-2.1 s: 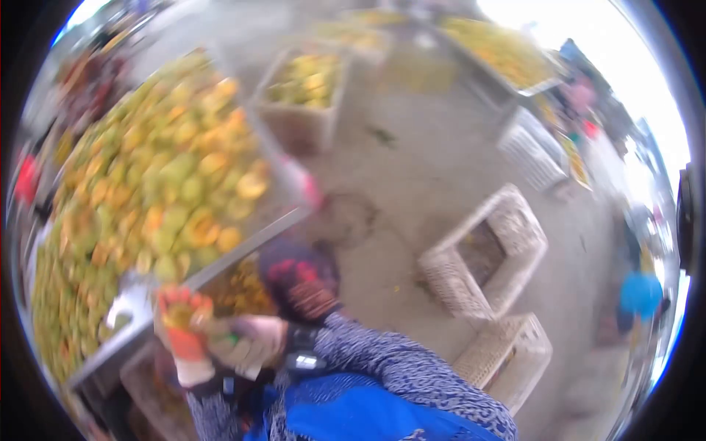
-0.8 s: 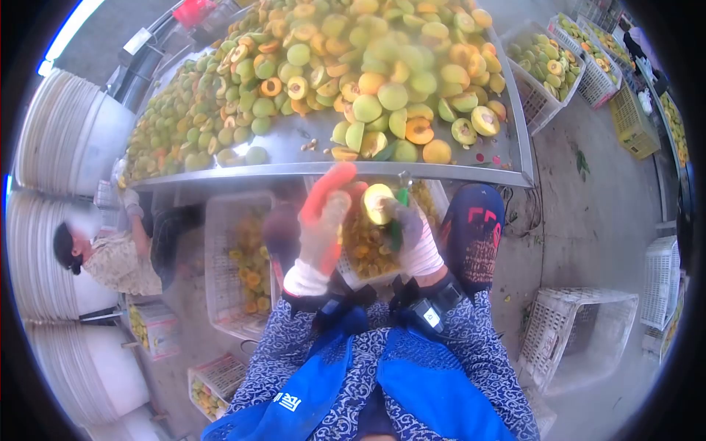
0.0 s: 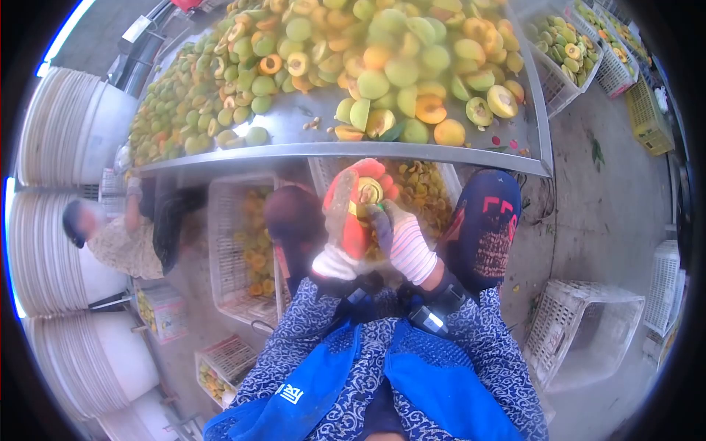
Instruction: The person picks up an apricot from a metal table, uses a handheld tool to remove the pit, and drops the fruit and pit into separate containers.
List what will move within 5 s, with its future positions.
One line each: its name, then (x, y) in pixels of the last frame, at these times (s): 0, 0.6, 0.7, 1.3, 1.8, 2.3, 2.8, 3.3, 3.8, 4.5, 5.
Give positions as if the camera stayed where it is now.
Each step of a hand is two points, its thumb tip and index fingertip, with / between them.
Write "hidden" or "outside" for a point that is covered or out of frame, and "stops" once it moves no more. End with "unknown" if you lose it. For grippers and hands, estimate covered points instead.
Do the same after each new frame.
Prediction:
green-handled pitting tool: (378, 205) (369, 214) (368, 214) (373, 219) (373, 225) (387, 223) (399, 184) (373, 201) (372, 208) (369, 224) (372, 210)
yellow-green apricot half: (367, 193) (370, 201) (370, 201) (380, 199) (367, 192) hidden hidden hidden hidden hidden hidden
yellow-green apricot half: (360, 114) (360, 114) (360, 114) (360, 114) (360, 114) (358, 112) (369, 176) (356, 187) (366, 193) (371, 203) (374, 200)
left hand: (345, 173)/(371, 167) (352, 173)/(379, 181) (350, 175)/(378, 185) (372, 185)/(389, 186) (333, 156)/(365, 165) (346, 117)/(333, 98) (353, 166)/(357, 150) (342, 168)/(348, 156) (345, 173)/(368, 167) (353, 168)/(381, 179) (364, 168)/(389, 177)
right hand: (369, 210)/(372, 215) (367, 220)/(356, 229) (367, 220)/(361, 242) (378, 215)/(378, 249) (381, 211)/(390, 249) (394, 197)/(384, 218) (380, 186)/(382, 182) (369, 208)/(367, 206) (364, 217)/(370, 213) (372, 216)/(368, 244) (378, 211)/(379, 252)

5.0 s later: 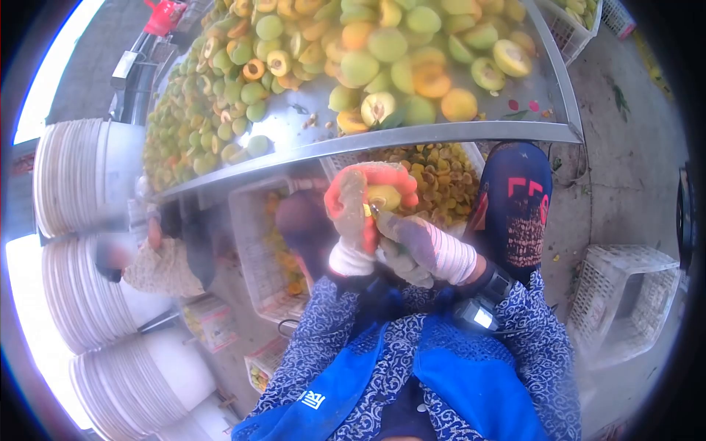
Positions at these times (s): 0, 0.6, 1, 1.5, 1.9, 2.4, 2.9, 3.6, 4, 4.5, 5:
green-handled pitting tool: (378, 215) (390, 212) (378, 203) (386, 201) (400, 185) (398, 186) (372, 209) (375, 230) (397, 210) (409, 205) (403, 188)
yellow-green apricot half: (382, 200) (332, 198) (345, 215) hidden hidden hidden hidden hidden hidden hidden hidden
orange apricot half: (352, 122) (352, 122) (352, 122) (352, 122) (348, 123) (365, 191) (353, 202) (362, 204) (304, 187) hidden hidden
left hand: (357, 173)/(391, 174) (307, 188)/(318, 170) (347, 226)/(332, 192) (221, 238)/(207, 224) (340, 108)/(331, 93) (333, 190)/(345, 155) (313, 187)/(352, 171) (336, 171)/(382, 191) (268, 160)/(307, 157) (279, 59)/(255, 40) (298, 17)/(284, 13)
right hand: (385, 214)/(393, 260) (393, 207)/(390, 233) (378, 221)/(387, 209) (382, 211)/(393, 204) (388, 193)/(395, 190) (380, 188)/(373, 191) (365, 220)/(366, 217) (371, 225)/(392, 259) (402, 202)/(406, 237) (418, 175)/(406, 208) (413, 163)/(398, 199)

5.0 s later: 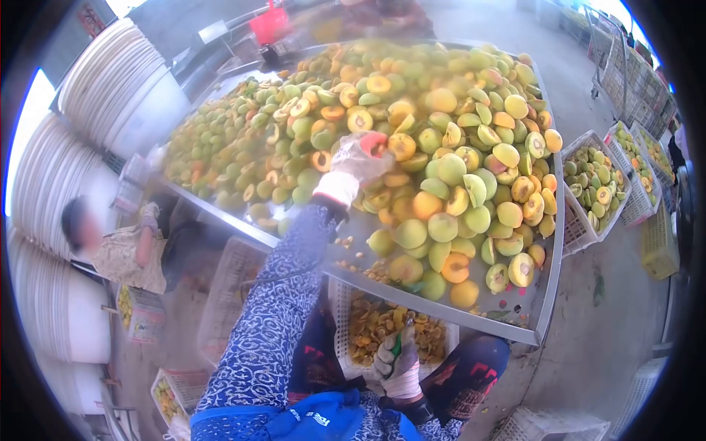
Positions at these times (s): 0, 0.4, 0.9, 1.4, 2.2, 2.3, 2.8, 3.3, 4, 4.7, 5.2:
green-handled pitting tool: (399, 341) (387, 350) (392, 343) (388, 345) (391, 357) (386, 357) (366, 359) (386, 359) (344, 361) (343, 385) (403, 356)
orange-yellow apricot half: hidden hidden hidden hidden (377, 334) (362, 337) (344, 352) (360, 353) (329, 360) (336, 376) hidden
left hand: (392, 158)/(382, 141) (376, 243)/(375, 219) (323, 129)/(311, 109) (350, 176)/(357, 159) (360, 337)/(382, 328) (344, 338)/(365, 331) (303, 325)/(336, 313) (334, 345)/(355, 324) (305, 340)/(335, 339) (328, 358)/(351, 366) (279, 290)/(281, 284)
right hand: (415, 328)/(392, 346) (400, 335)/(381, 351) (408, 331)/(388, 348) (404, 329)/(383, 346) (392, 341)/(387, 330) (388, 338)/(383, 325) (353, 356)/(358, 338) (371, 351)/(374, 336) (339, 366)/(342, 367) (346, 382)/(345, 402) (415, 345)/(402, 362)

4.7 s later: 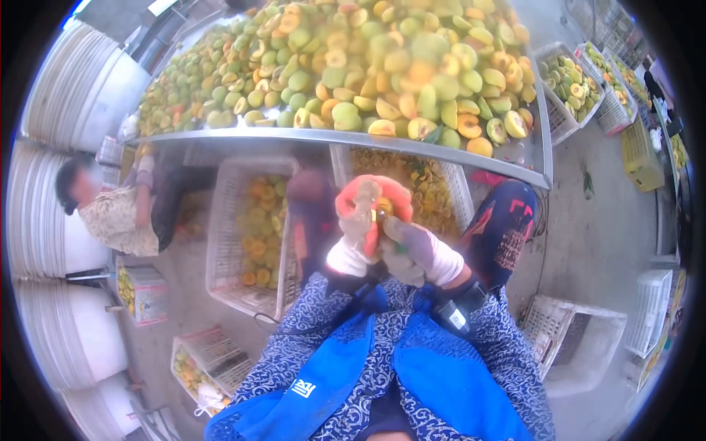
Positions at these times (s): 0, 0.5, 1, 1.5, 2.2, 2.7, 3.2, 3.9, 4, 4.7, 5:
green-handled pitting tool: (388, 226) (433, 203) (434, 211) (432, 176) (405, 197) (402, 217) (402, 213) (413, 220) (421, 217) (424, 197) (409, 196)
orange apricot half: hidden hidden (383, 119) (408, 193) (401, 180) (404, 190) (424, 198) (425, 204) (418, 200) (376, 176) (381, 188)
left hand: (372, 180)/(393, 196) (300, 147)/(300, 142) (377, 113)/(389, 102) (413, 183)/(419, 175) (392, 159)/(406, 157) (397, 162)/(407, 170) (417, 165)/(423, 187) (434, 182)/(429, 200) (434, 175)/(431, 201) (368, 159)/(375, 152) (386, 196)/(377, 167)
right hand: (391, 220)/(394, 250) (440, 193)/(434, 207) (440, 185)/(423, 197) (421, 182)/(419, 181) (399, 203)/(402, 201) (388, 228)/(385, 225) (405, 207)/(392, 226) (407, 217)/(397, 241) (414, 215)/(412, 246) (420, 202)/(415, 215) (403, 212)/(409, 206)

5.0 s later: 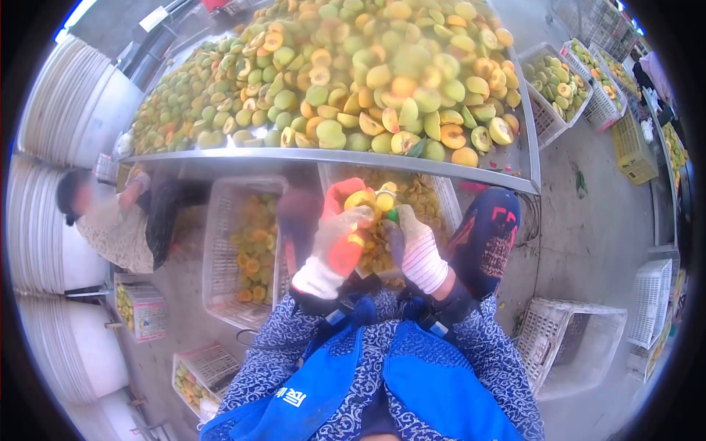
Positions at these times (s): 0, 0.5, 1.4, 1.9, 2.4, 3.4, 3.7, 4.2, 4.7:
green-handled pitting tool: (392, 212) (408, 210) (412, 179) (416, 196) (403, 198) (364, 225) (364, 226) (382, 231) (374, 221)
orange apricot half: (362, 206) (259, 216) hidden hidden hidden hidden hidden hidden hidden
pale green apricot half: hidden hidden (358, 137) (387, 200) (364, 197) (365, 209) (368, 212) (382, 213) (340, 204)
left hand: (367, 214)/(358, 185) (254, 210)/(237, 192) (351, 137)/(353, 117) (342, 172)/(375, 160) (340, 179)/(365, 168) (345, 179)/(372, 183) (344, 186)/(371, 190) (368, 180)/(394, 198) (312, 174)/(337, 168)
right hand: (387, 228)/(392, 221) (403, 216)/(409, 212) (414, 152)/(395, 165) (403, 197)/(401, 190) (393, 205)/(392, 206) (367, 235)/(360, 255) (368, 231)/(375, 265) (382, 229)/(397, 258) (371, 232)/(371, 227)

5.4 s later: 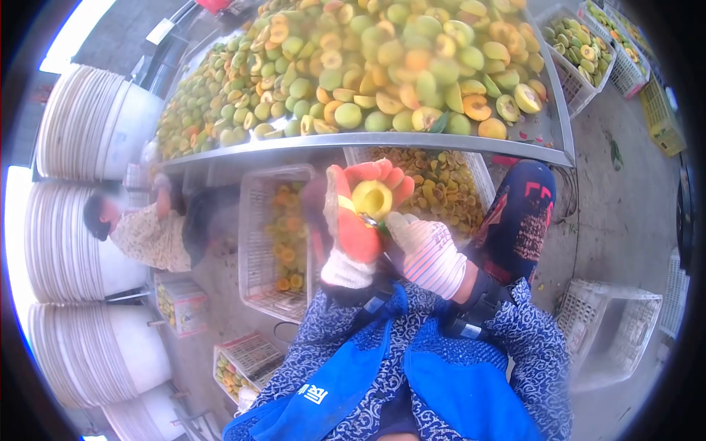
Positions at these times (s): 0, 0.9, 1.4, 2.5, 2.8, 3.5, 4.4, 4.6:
green-handled pitting tool: (377, 225) (424, 220) (426, 206) (402, 205) (403, 210) (406, 213) (416, 220) (427, 220)
green apricot half: (349, 116) (349, 116) (346, 103) (392, 195) (395, 199) (409, 195) (414, 197) (400, 181)
left hand: (333, 171)/(370, 172) (250, 158)/(243, 148) (354, 108)/(341, 88) (365, 175)/(391, 167) (368, 176)/(393, 173) (390, 171)/(416, 175) (394, 164)/(426, 179) (380, 156)/(403, 154)
right hand: (387, 243)/(387, 230) (419, 201)/(414, 207) (421, 189)/(418, 196) (396, 216)/(404, 209) (395, 219)/(401, 215) (405, 214)/(392, 225) (418, 209)/(429, 242) (426, 209)/(428, 243)

